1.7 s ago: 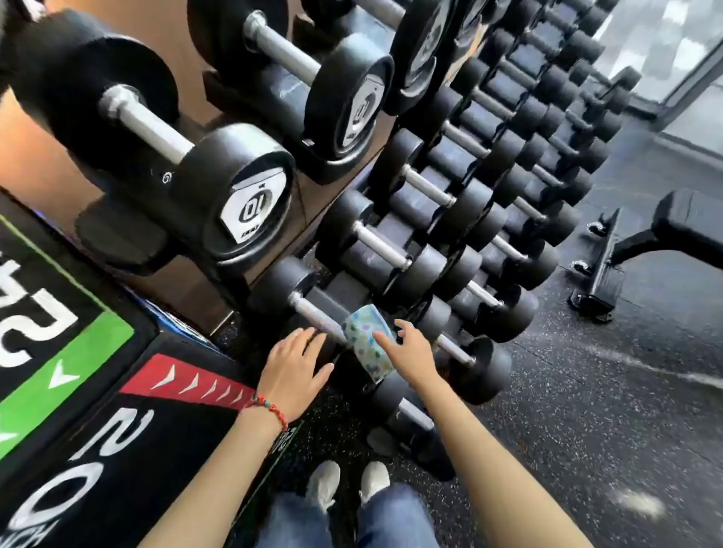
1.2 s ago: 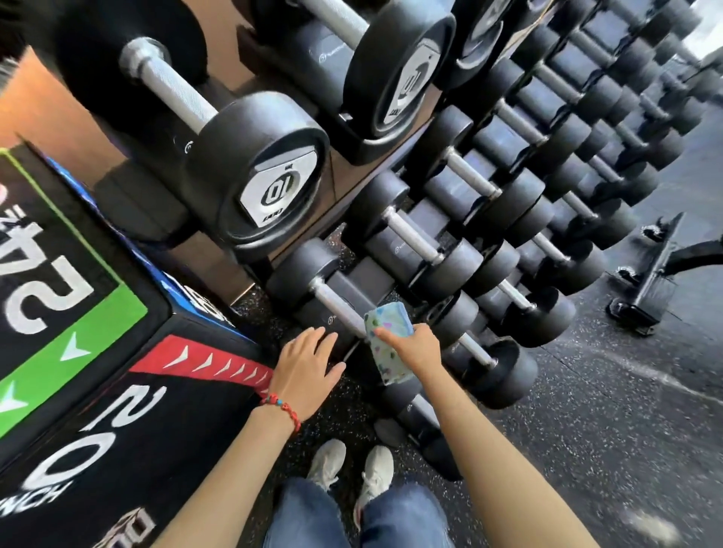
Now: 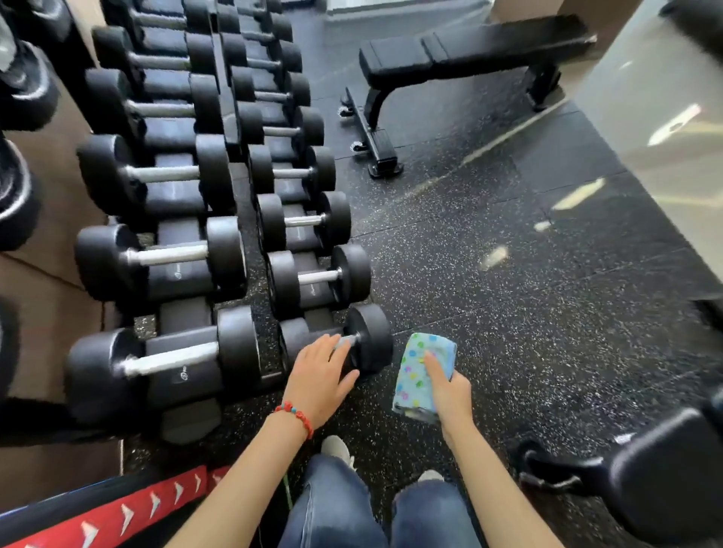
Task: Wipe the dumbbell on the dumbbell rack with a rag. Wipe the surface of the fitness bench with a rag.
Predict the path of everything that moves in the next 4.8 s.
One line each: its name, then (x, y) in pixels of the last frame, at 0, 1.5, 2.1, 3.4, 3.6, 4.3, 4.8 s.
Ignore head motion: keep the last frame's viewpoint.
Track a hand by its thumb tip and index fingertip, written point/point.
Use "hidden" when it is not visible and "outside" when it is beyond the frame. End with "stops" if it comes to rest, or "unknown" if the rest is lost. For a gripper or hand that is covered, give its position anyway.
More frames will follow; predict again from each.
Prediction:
light blue polka-dot rag: (423, 374) outside outside (709, 479) (670, 490) (682, 479) (655, 457)
left hand: (351, 379)/(343, 347) outside (709, 497)/(683, 466) (640, 494)/(622, 469) (643, 484)/(626, 459) stops
right hand: (424, 356)/(421, 367) outside outside (713, 471)/outside (678, 485)/(684, 488) (687, 472)/(696, 476) (661, 452)/(667, 456)

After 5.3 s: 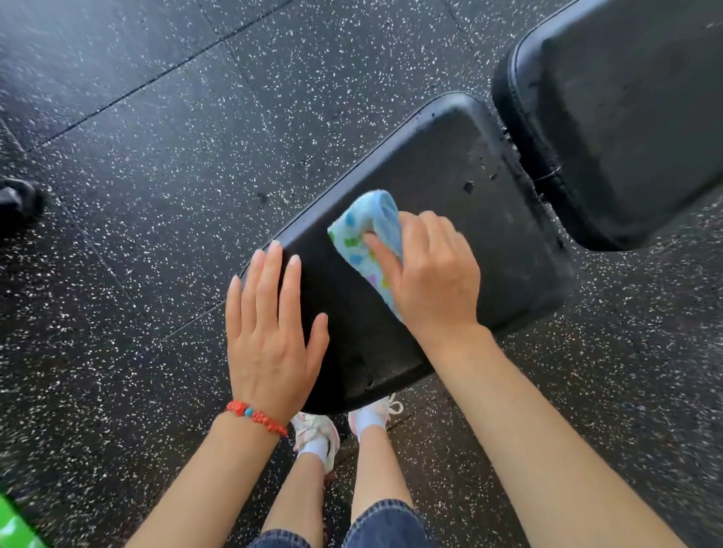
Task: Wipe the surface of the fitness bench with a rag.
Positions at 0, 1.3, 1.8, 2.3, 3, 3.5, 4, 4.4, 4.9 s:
light blue polka-dot rag: (371, 242) (503, 193) (620, 170) (539, 72) (569, 39) outside outside (673, 33) outside
left hand: (312, 301)/(285, 255) (386, 272)/(355, 225) (510, 195)/(475, 155) (493, 190)/(462, 147) (532, 146)/(501, 104) (588, 127)/(550, 87) (583, 130)/(548, 89) (566, 137)/(529, 97) (564, 148)/(531, 106)
right hand: (372, 230)/(402, 232) (508, 180)/(528, 185) (628, 151)/(638, 156) (546, 63)/(567, 76) (578, 17)/(592, 39) outside outside (671, 17)/outside (711, 39)/outside

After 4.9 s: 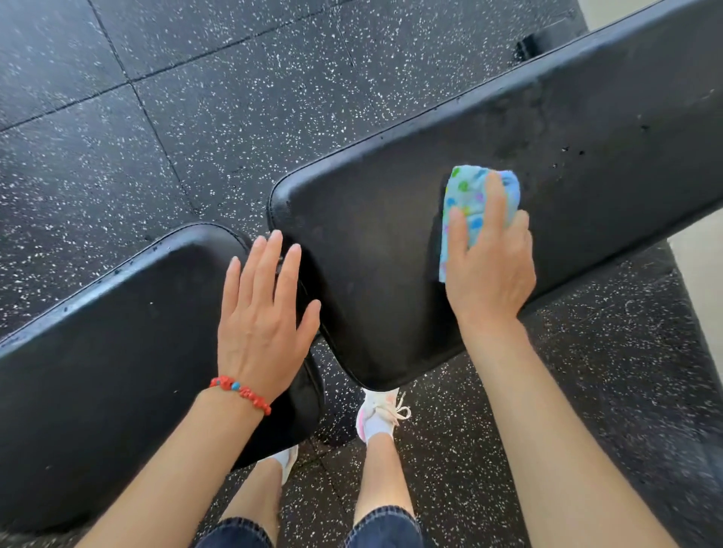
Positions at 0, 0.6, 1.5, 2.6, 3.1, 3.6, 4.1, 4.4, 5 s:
light blue polka-dot rag: (477, 212) (449, 259) (557, 114) (635, 69) (638, 84) (674, 112) outside (702, 129) outside
left hand: (306, 292)/(285, 245) (380, 260)/(368, 210) (426, 224)/(399, 179) (481, 194)/(461, 147) (552, 170)/(532, 125) (580, 160)/(564, 115) (588, 162)/(574, 120) (646, 130)/(633, 86) (629, 120)/(617, 76)
right hand: (456, 208)/(488, 174) (438, 263)/(461, 231) (549, 105)/(576, 73) (623, 66)/(644, 32) (626, 86)/(642, 55) (673, 107)/(683, 80) outside (706, 121)/(709, 95) outside

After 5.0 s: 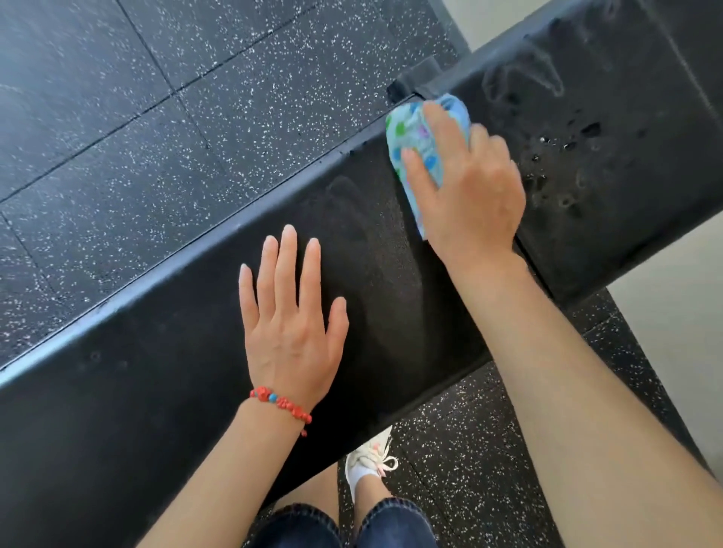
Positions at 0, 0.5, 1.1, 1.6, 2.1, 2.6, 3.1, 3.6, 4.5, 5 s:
light blue polka-dot rag: (425, 151) (373, 162) (513, 185) (563, 167) (579, 72) (602, 31) (691, 132) (709, 24) outside hidden
left hand: (330, 287)/(304, 239) (331, 288)/(306, 239) (426, 214)/(404, 159) (486, 178)/(440, 136) (484, 177)/(442, 134) (538, 166)/(499, 117) (596, 146)/(562, 94) (596, 149)/(560, 96) (713, 291)/(701, 204) unknown
right hand: (416, 149)/(433, 108) (365, 156)/(379, 116) (503, 183)/(518, 144) (550, 166)/(563, 125) (569, 70)/(582, 30) (598, 19)/outside (682, 123)/(695, 88) (704, 13)/outside outside unknown

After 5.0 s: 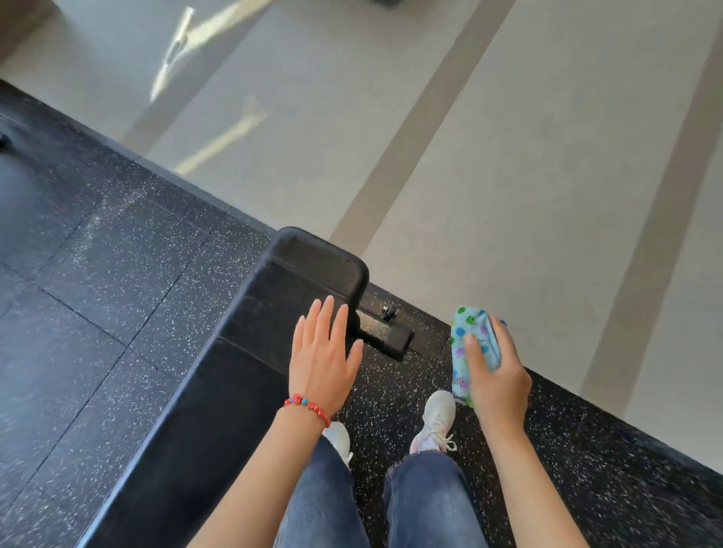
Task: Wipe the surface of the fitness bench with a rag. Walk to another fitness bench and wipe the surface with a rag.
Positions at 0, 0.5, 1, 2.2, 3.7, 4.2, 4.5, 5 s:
light blue polka-dot rag: (474, 351) (639, 307) (667, 158) outside outside outside outside outside
left hand: (357, 338)/(341, 307) (517, 283)/(498, 249) (568, 143)/(553, 113) outside outside outside outside outside
right hand: (468, 337)/(486, 317) (632, 290)/(647, 269) (665, 138)/(678, 125) outside outside outside outside outside

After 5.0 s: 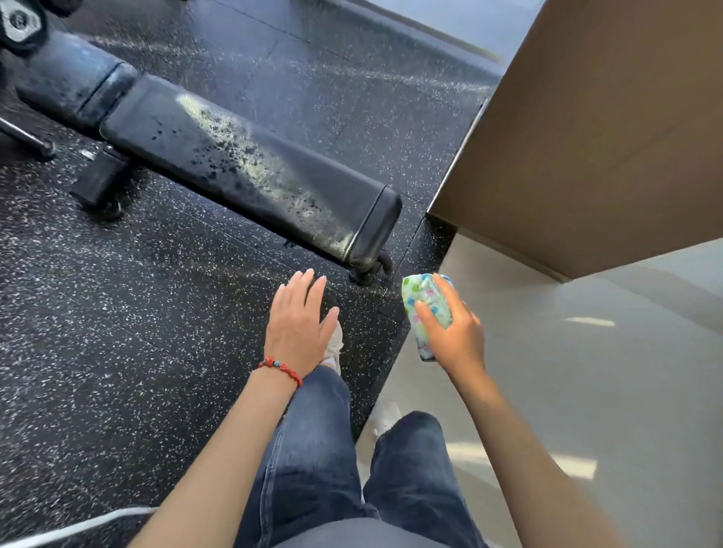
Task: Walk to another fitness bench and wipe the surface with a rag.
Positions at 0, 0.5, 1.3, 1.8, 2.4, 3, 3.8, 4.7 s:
light blue polka-dot rag: (426, 313) (385, 245) (388, 197) (362, 229) (369, 189) (356, 178) (321, 174) (272, 197)
left hand: (335, 307)/(319, 288) (331, 236)/(326, 219) (337, 226)/(336, 212) (334, 225)/(333, 210) (310, 203)/(312, 187) (293, 193)/(294, 176) (280, 185)/(278, 172) (244, 190)/(238, 176)
right hand: (420, 301)/(433, 276) (383, 239)/(400, 228) (383, 193)/(397, 187) (356, 225)/(369, 218) (363, 184)/(377, 180) (350, 172)/(364, 169) (315, 172)/(325, 164) (268, 199)/(273, 189)

